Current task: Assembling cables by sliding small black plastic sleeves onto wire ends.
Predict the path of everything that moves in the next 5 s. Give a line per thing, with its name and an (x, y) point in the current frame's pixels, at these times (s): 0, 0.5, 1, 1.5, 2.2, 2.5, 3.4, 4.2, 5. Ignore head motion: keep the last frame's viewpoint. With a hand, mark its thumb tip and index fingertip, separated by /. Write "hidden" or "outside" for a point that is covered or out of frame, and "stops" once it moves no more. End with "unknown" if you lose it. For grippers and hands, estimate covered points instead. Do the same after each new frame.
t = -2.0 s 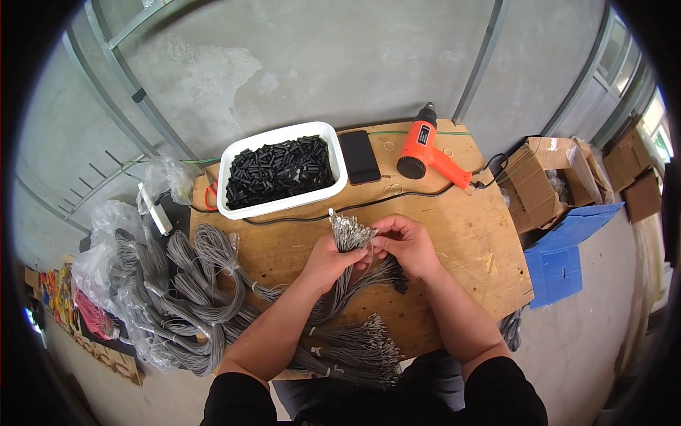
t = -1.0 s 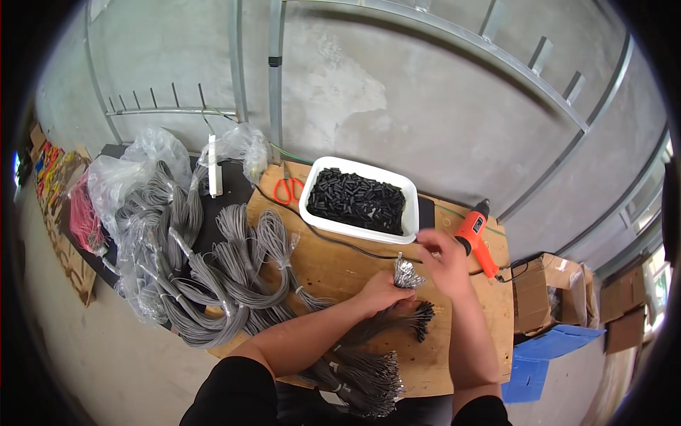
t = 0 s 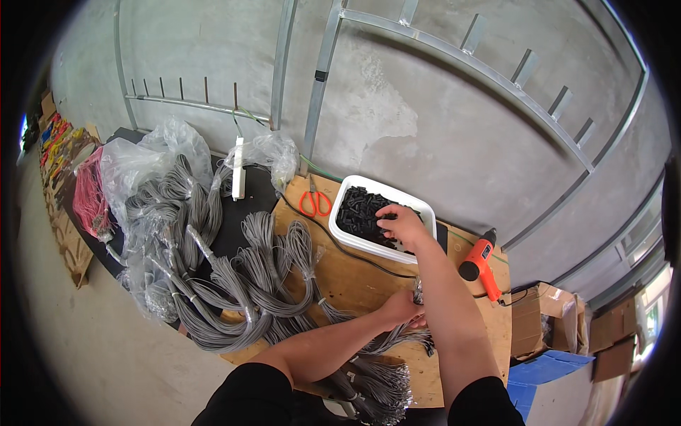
bundle of grey wires with metal terminals: (416, 296) (419, 296) (419, 299) (415, 299) (412, 300) (409, 300) (402, 296) (397, 289) (396, 288)
handful of small black plastic sleeves: hidden (402, 220) (425, 223) (453, 312) (447, 311) stops
left hand: (430, 308)/(426, 314) (431, 307)/(429, 312) (430, 311)/(426, 315) (425, 309)/(424, 308) (424, 313)/(422, 307) (420, 316)/(419, 308) (415, 306)/(412, 304) (407, 301)/(404, 296) (407, 300)/(403, 295)
right hand: (378, 224)/(378, 218) (397, 209)/(395, 205) (427, 207)/(423, 211) (453, 294)/(446, 295) (437, 307)/(438, 307) (435, 307)/(435, 309) (449, 300)/(442, 296) stops

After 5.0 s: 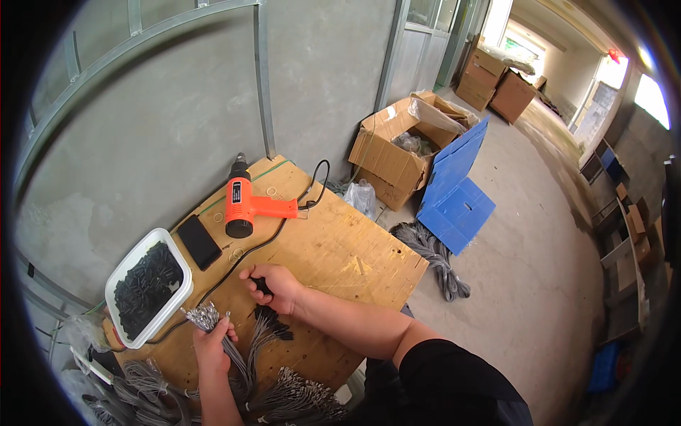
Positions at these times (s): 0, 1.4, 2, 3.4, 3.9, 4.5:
bundle of grey wires with metal terminals: (206, 323) (182, 319) (187, 327) (218, 321) (219, 324) (221, 326)
left hand: (224, 319)/(220, 317) (194, 316)/(195, 322) (199, 322)/(193, 320) (231, 315)/(233, 316) (234, 321)/(235, 322) (235, 321)/(237, 324)
right hand: (252, 271)/(244, 276) (210, 255)/(210, 254) (210, 281)/(210, 281) (244, 303)/(239, 299) (243, 305)/(239, 301) (245, 306)/(242, 303)

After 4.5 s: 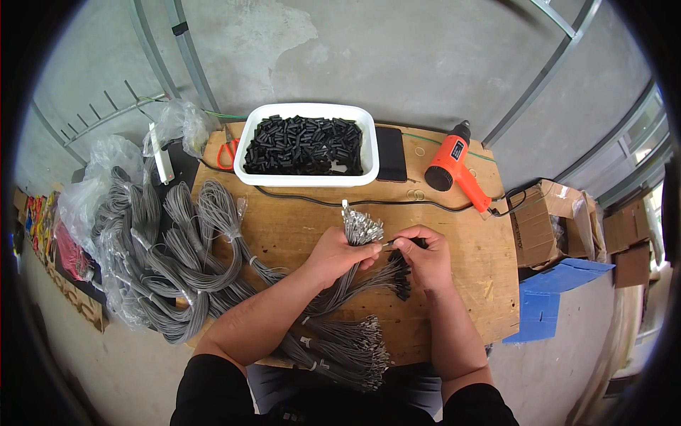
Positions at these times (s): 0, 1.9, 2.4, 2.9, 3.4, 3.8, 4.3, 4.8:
right hand: (397, 242)/(397, 238) (390, 245)/(390, 244) (425, 223)/(404, 223) (425, 221)/(417, 220) (421, 226)/(408, 221) (418, 225)/(409, 227) (403, 244)/(396, 231) (401, 242)/(400, 237)

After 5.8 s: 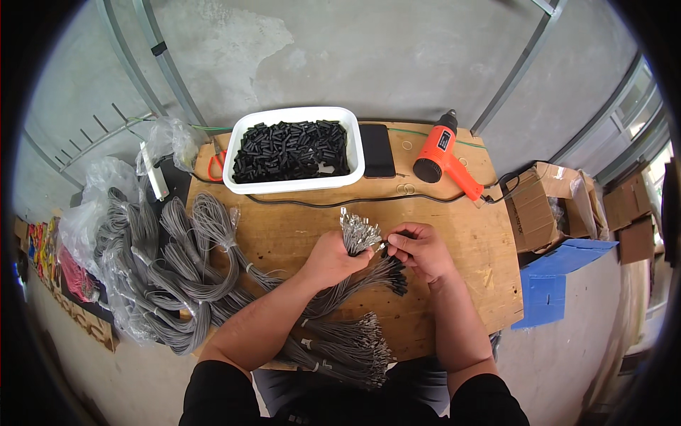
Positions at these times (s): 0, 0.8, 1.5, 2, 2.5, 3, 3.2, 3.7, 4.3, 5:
handful of small black plastic sleeves: (405, 236) (405, 241) (405, 254) (404, 254) (416, 241) (407, 235) (406, 235) (399, 241) (410, 238) (404, 237)
right hand: (392, 238)/(389, 237) (390, 243)/(385, 241) (395, 236)/(390, 240) (393, 237)/(391, 241) (407, 222)/(406, 228) (389, 234)/(386, 233) (389, 236)/(389, 237) (384, 239)/(387, 243) (409, 222)/(394, 219) (388, 241)/(386, 234)

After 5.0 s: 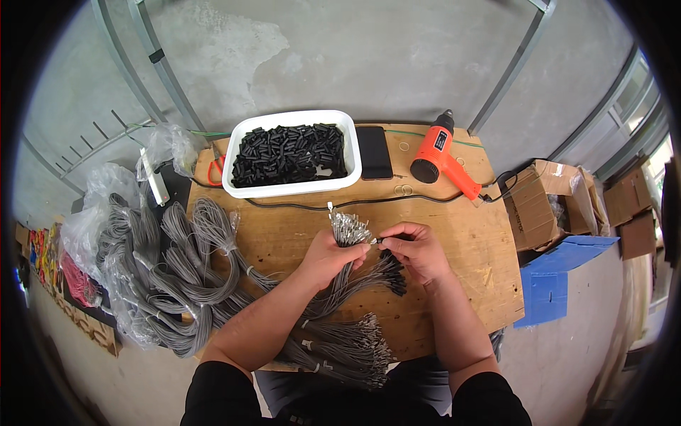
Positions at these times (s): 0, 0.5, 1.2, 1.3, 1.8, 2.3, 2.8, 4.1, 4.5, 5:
handful of small black plastic sleeves: (402, 237) (404, 240) (408, 237) (407, 236) (401, 250) (409, 244) (408, 248) (431, 228) (421, 232) (409, 242)
right hand: (386, 242)/(384, 235) (386, 241)/(383, 235) (390, 242)/(387, 235) (393, 238)/(389, 232) (392, 234)/(386, 237) (399, 227)/(393, 227) (399, 226)/(392, 227) (432, 211)/(424, 205) (417, 217)/(412, 207) (402, 228)/(397, 219)

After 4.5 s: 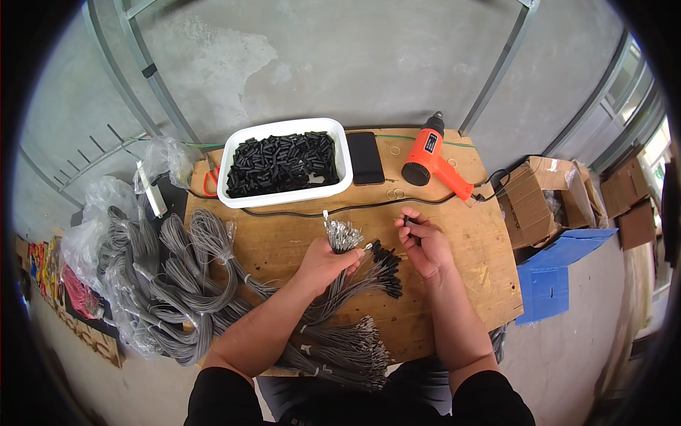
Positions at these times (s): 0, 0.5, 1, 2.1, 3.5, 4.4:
handful of small black plastic sleeves: (414, 234) (402, 245) (394, 241) (398, 238) (394, 254) (394, 257)
right hand: (409, 220)/(404, 210) (394, 231)/(389, 222) (381, 244)/(375, 238) (382, 240)/(378, 234) (385, 236)/(382, 240) (382, 241)/(380, 244)

